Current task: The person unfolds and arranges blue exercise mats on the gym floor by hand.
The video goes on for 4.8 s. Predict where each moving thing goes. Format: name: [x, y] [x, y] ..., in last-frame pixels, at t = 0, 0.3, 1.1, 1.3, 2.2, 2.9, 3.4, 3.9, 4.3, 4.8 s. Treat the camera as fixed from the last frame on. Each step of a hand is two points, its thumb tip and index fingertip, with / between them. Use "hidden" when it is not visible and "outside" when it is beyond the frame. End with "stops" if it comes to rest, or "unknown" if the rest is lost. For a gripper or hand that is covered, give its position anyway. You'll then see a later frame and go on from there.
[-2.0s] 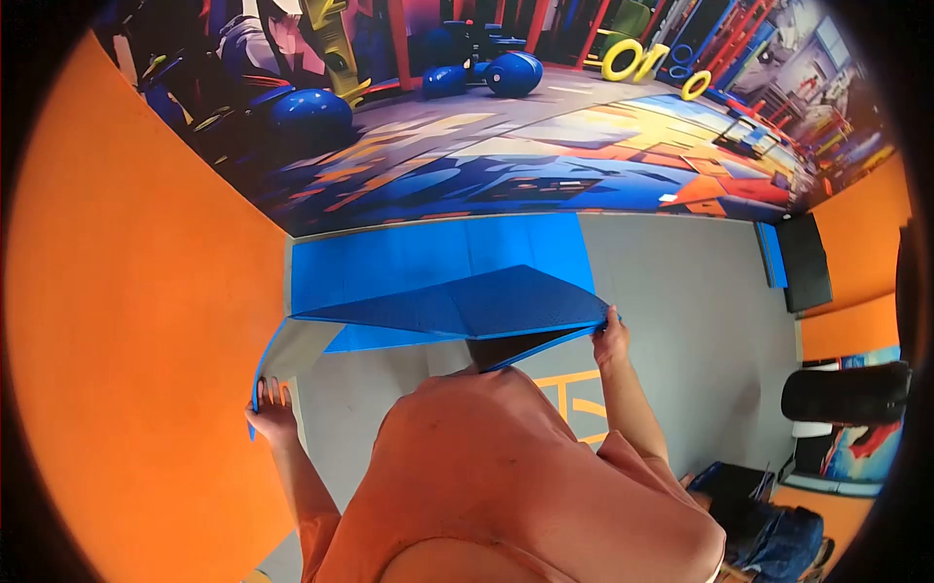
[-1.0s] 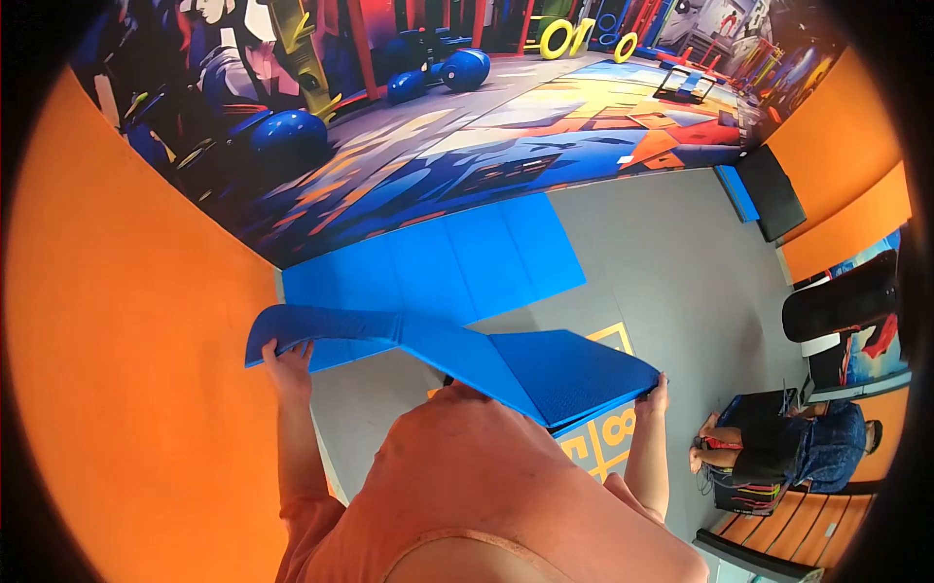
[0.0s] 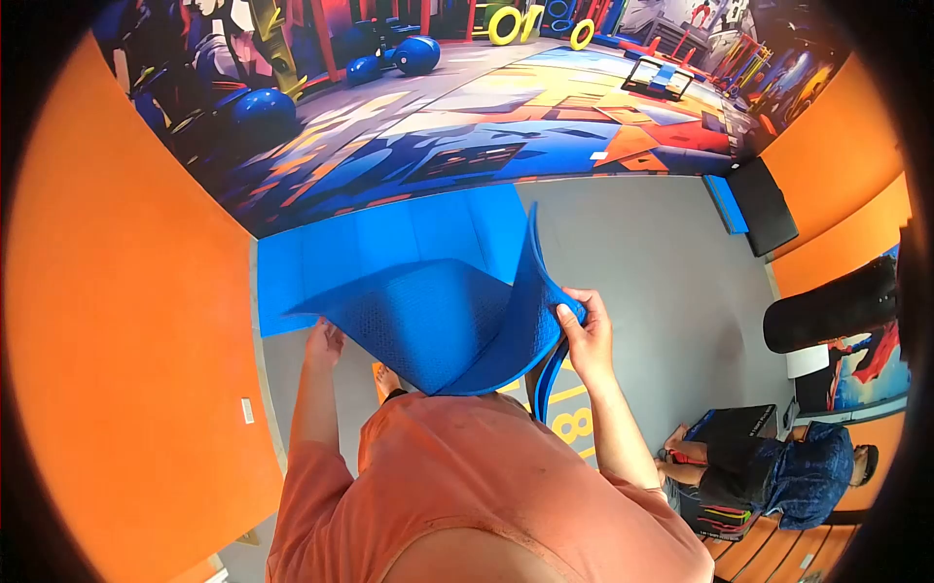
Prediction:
blue folding exercise mat: [445, 328] [477, 362] [411, 410] [406, 422] [477, 431] [417, 381] [365, 384] [416, 402] [466, 411] [492, 391]
left hand: [322, 315]/[328, 312] [386, 348]/[395, 348] [281, 442]/[282, 435] [283, 459]/[282, 454] [222, 439]/[226, 431] [206, 426]/[211, 426] [336, 486]/[333, 485] [384, 506]/[379, 505] [431, 550]/[426, 548] [449, 490]/[440, 487]
right hand: [560, 305]/[562, 296] [569, 350]/[572, 338] [532, 442]/[539, 434] [527, 447]/[530, 440] [693, 326]/[701, 316] [727, 365]/[731, 349] [530, 427]/[539, 413] [522, 445]/[523, 434] [574, 426]/[571, 417] [607, 409]/[602, 397]

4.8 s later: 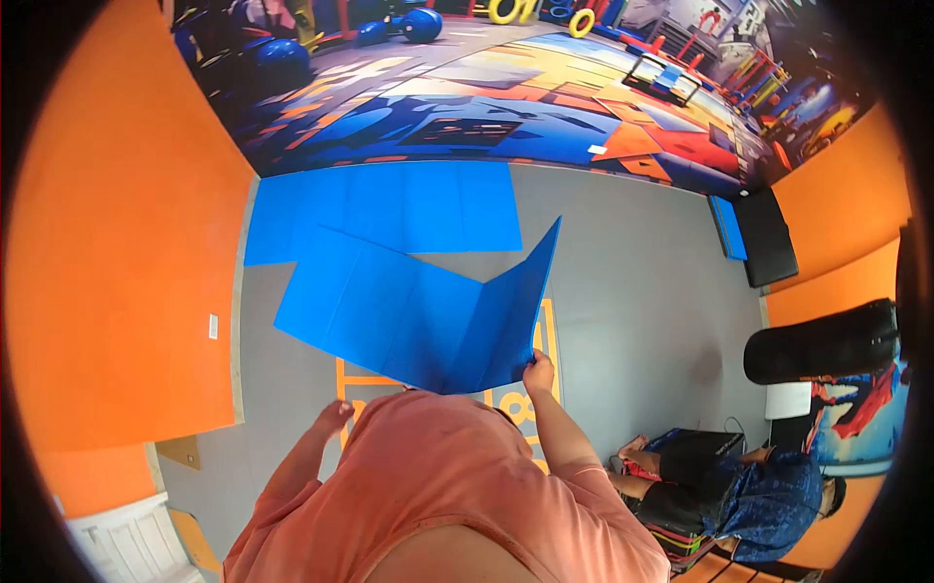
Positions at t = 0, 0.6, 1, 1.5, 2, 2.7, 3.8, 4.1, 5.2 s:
blue folding exercise mat: [416, 318] [471, 318] [511, 318] [520, 330] [459, 318] stops
left hand: [354, 410]/[350, 408] [363, 443]/[368, 445] [421, 478]/[420, 479] [452, 485]/[446, 485] [473, 410]/[461, 409] [600, 418]/[594, 420] [664, 327]/[654, 327] [648, 309]/[641, 309] [654, 361]/[650, 371]
right hand: [533, 364]/[530, 350] [597, 361]/[598, 347] [626, 377]/[631, 374] [602, 398]/[607, 394] [623, 446]/[622, 442] [674, 453]/[671, 451] [744, 295]/[739, 296] [732, 272]/[727, 275] [652, 270]/[642, 262]

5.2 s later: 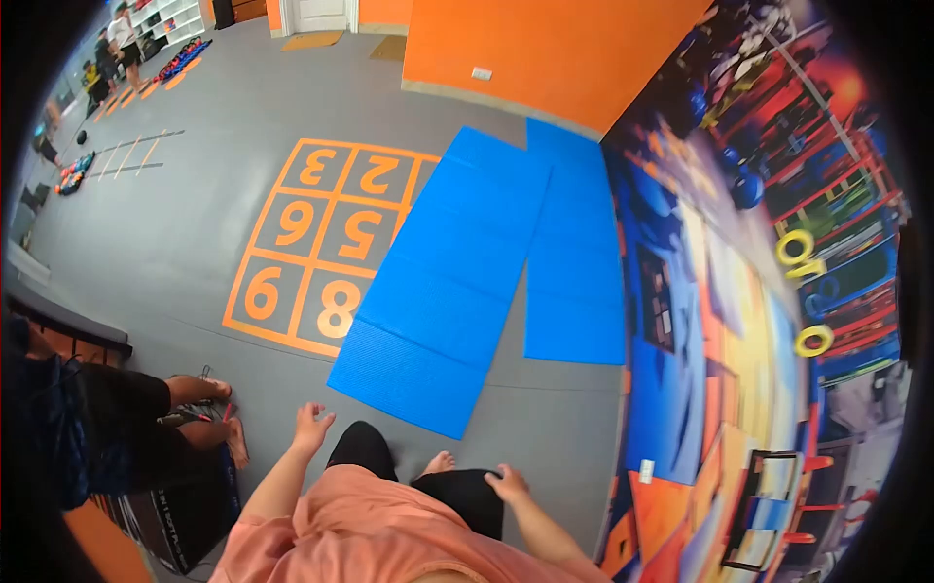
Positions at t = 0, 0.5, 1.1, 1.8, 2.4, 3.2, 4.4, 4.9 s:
blue folding exercise mat: [455, 262] [450, 276] [456, 270] [466, 256] [464, 256] [466, 243] [458, 237] [468, 238]
left hand: [333, 419]/[320, 410] [354, 381]/[335, 363] [378, 374]/[363, 355] [410, 367]/[408, 346] [406, 346]/[401, 332] [404, 347]/[399, 335] [404, 348]/[403, 335] [412, 349]/[408, 334]
right hand: [486, 479]/[502, 468] [451, 404]/[476, 417] [482, 387]/[500, 395] [483, 372]/[503, 372] [486, 348]/[507, 346] [473, 347]/[486, 340] [459, 368]/[468, 357] [462, 434]/[468, 430]

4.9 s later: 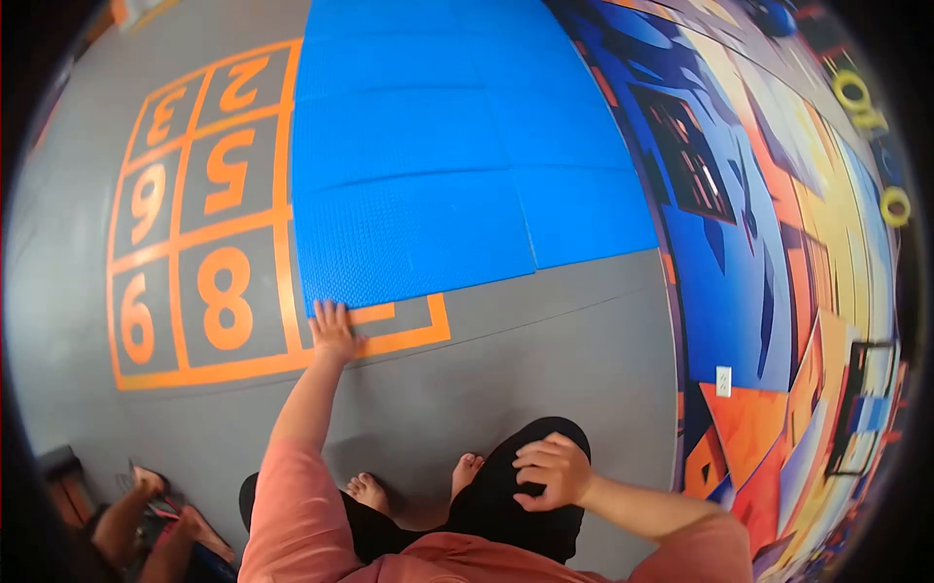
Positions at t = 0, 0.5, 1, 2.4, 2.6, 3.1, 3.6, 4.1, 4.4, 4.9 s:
blue folding exercise mat: [394, 109] [458, 51] stops
left hand: [353, 324]/[337, 299] outside unknown
right hand: [518, 491]/[529, 481] [543, 486]/[554, 483] unknown

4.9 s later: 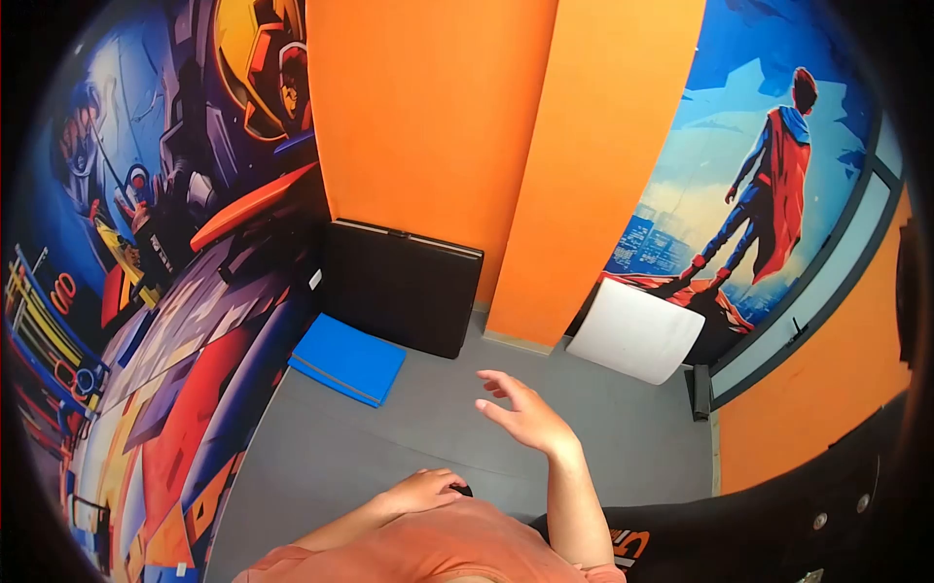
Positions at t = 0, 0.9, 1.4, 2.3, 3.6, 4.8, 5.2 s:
left hand: [459, 497]/[463, 485] [349, 373]/[348, 365] [375, 295]/[373, 289] [333, 246]/[328, 246] [365, 258]/[360, 266] [362, 254]/[355, 261] [350, 299]/[339, 303]
right hand: [478, 408]/[482, 379] [530, 432]/[531, 430] [475, 297]/[472, 290] [383, 201]/[374, 197] [367, 202]/[357, 204] [370, 224]/[365, 229] [395, 309]/[390, 312]

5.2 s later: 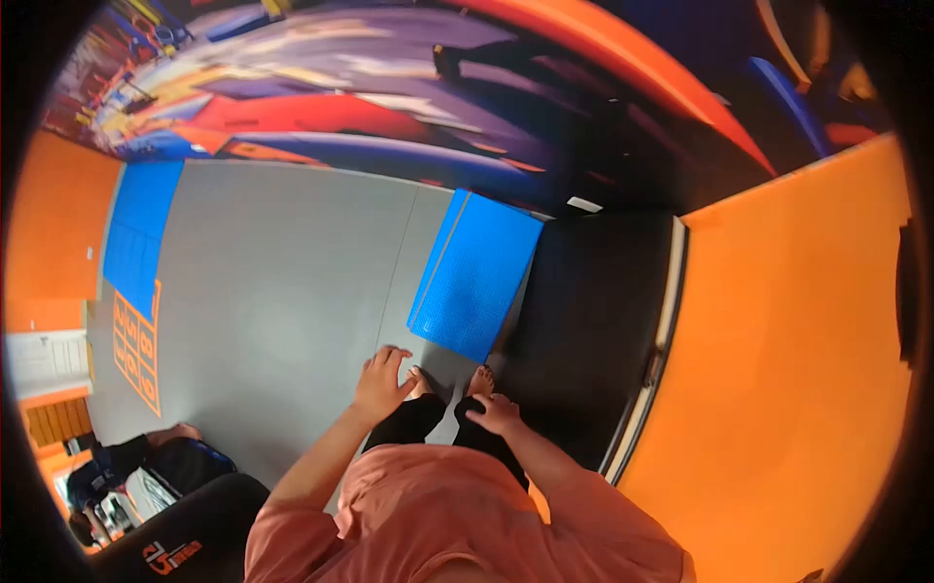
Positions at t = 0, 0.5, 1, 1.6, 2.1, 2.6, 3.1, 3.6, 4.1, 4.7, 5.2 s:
blue folding exercise mat: [477, 274] [482, 271] [468, 268] [206, 331] [231, 472] [249, 439] [151, 352] [137, 364] [122, 325] [112, 342] [72, 364]
left hand: [416, 379]/[408, 356] [437, 313]/[414, 302] [448, 331]/[431, 325] [233, 532]/[222, 510] [220, 528]/[225, 519] [218, 479]/[233, 479] [135, 417]/[148, 410] [121, 414]/[131, 409] [99, 369]/[108, 364] [93, 371]/[100, 369] [72, 393]/[75, 394]
right hand: [468, 415]/[477, 397] [471, 391]/[476, 387] [467, 405]/[472, 405] [318, 401]/[328, 384] [221, 459]/[232, 451] [214, 415]/[231, 417] [132, 323]/[141, 303] [106, 331]/[113, 320] [105, 308]/[115, 297] [95, 312]/[104, 318] [60, 341]/[63, 337]

